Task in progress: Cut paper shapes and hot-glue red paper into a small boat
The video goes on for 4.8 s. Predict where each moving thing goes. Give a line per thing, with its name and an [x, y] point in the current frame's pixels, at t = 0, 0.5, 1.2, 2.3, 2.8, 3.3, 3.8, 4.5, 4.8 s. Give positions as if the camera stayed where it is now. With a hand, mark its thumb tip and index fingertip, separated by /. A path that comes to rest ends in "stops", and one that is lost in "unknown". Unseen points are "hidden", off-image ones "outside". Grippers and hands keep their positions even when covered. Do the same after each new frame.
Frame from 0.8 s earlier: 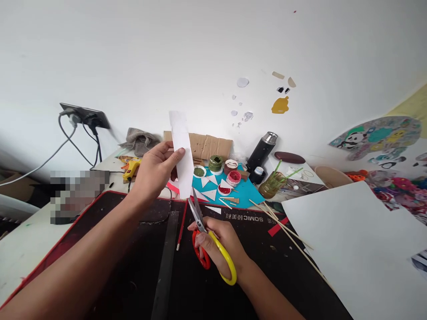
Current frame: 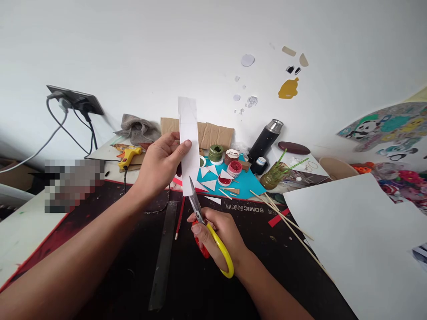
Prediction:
right hand: [187, 225]/[187, 225] [187, 224]/[187, 225] [187, 224]/[188, 226] [188, 222]/[190, 225] [188, 222]/[192, 227] [188, 222]/[193, 229] [188, 223]/[194, 230] stops

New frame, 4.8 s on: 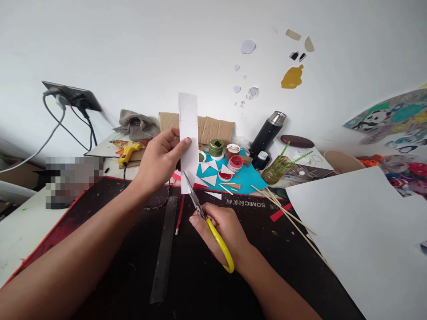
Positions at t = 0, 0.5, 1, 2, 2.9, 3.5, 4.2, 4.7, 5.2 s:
red corrugated paper strip with white back: [189, 142] [188, 142] [184, 144] [184, 145] [184, 145] [184, 146] [194, 154] [196, 156] [196, 157]
left hand: [196, 137]/[190, 139] [194, 138]/[190, 139] [192, 135]/[185, 139] [189, 135]/[185, 139] [189, 135]/[185, 139] [189, 136]/[184, 142] [202, 145]/[196, 146] [204, 148]/[198, 150] [207, 150]/[199, 150]
right hand: [187, 218]/[196, 227] [187, 218]/[196, 228] [187, 218]/[198, 231] [184, 220]/[192, 231] [174, 245]/[181, 224] [175, 234]/[186, 225] [182, 220]/[187, 224] [185, 218]/[189, 226] [186, 217]/[195, 229]

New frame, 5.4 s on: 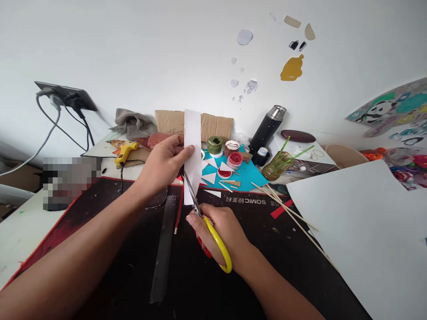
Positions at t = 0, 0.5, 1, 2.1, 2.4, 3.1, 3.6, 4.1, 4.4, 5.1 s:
scissors with red and yellow handles: [203, 220] [203, 219] [203, 219] [204, 218] [204, 218] [219, 209] [229, 203] [233, 199] [235, 201] [238, 199]
red corrugated paper strip with white back: [193, 156] [193, 155] [192, 155] [192, 155] [192, 155] [187, 147] [193, 147] [203, 150] [203, 164] [204, 159]
left hand: [204, 147]/[196, 147] [205, 147]/[196, 148] [202, 147]/[196, 147] [202, 147]/[196, 147] [204, 148]/[196, 147] [195, 141]/[189, 143] [201, 146]/[194, 148] [184, 146]/[185, 114] [190, 152]/[201, 151] [216, 167]/[208, 161]
right hand: [185, 215]/[199, 231] [187, 213]/[203, 230] [187, 213]/[204, 229] [187, 213]/[208, 229] [187, 214]/[209, 230] [206, 192]/[201, 206] [219, 183]/[214, 199] [220, 183]/[217, 195] [226, 183]/[218, 196] [233, 179]/[218, 191]

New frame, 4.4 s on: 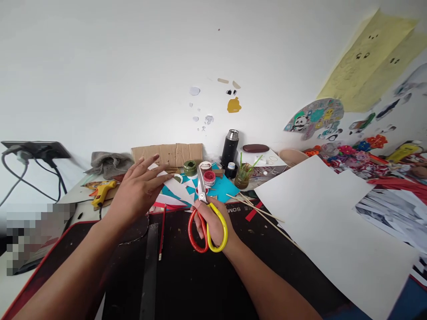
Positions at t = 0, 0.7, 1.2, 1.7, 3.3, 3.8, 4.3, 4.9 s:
scissors with red and yellow handles: [206, 212] [207, 210] [201, 216] [202, 214] [208, 210] [215, 204] [222, 199] [213, 207]
red corrugated paper strip with white back: [176, 188] [175, 184] [177, 185] [174, 181] [190, 225] [169, 214] [177, 192] [178, 175]
left hand: [164, 180]/[175, 177] [183, 187]/[181, 184] [188, 187]/[184, 187] [181, 181]/[181, 182] [199, 213]/[191, 214] unknown
right hand: [194, 198]/[193, 212] [198, 194]/[192, 208] [188, 202]/[193, 216] [186, 204]/[194, 217] [196, 198]/[199, 210] [208, 187]/[208, 204] [219, 185]/[218, 200] [204, 191]/[206, 206]

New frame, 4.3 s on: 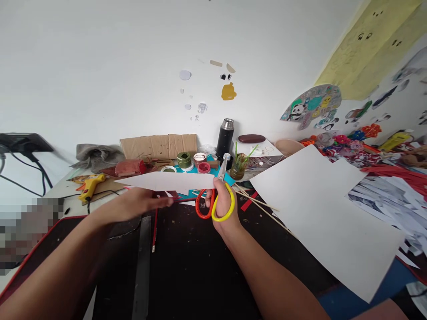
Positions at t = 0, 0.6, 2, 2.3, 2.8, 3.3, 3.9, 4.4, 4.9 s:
scissors with red and yellow handles: [217, 189] [207, 197] [192, 207] [191, 206] [186, 213] [188, 214] [188, 212] [187, 212] hidden
red corrugated paper strip with white back: [168, 182] [169, 164] [159, 160] [150, 157] [138, 149] [148, 153] stops
right hand: [213, 175]/[213, 190] [197, 181]/[199, 197] [196, 183]/[170, 203] [198, 180]/[172, 204] [174, 201]/[170, 213] [171, 205]/[172, 212] [171, 205]/[174, 213] [170, 205]/[175, 215] unknown

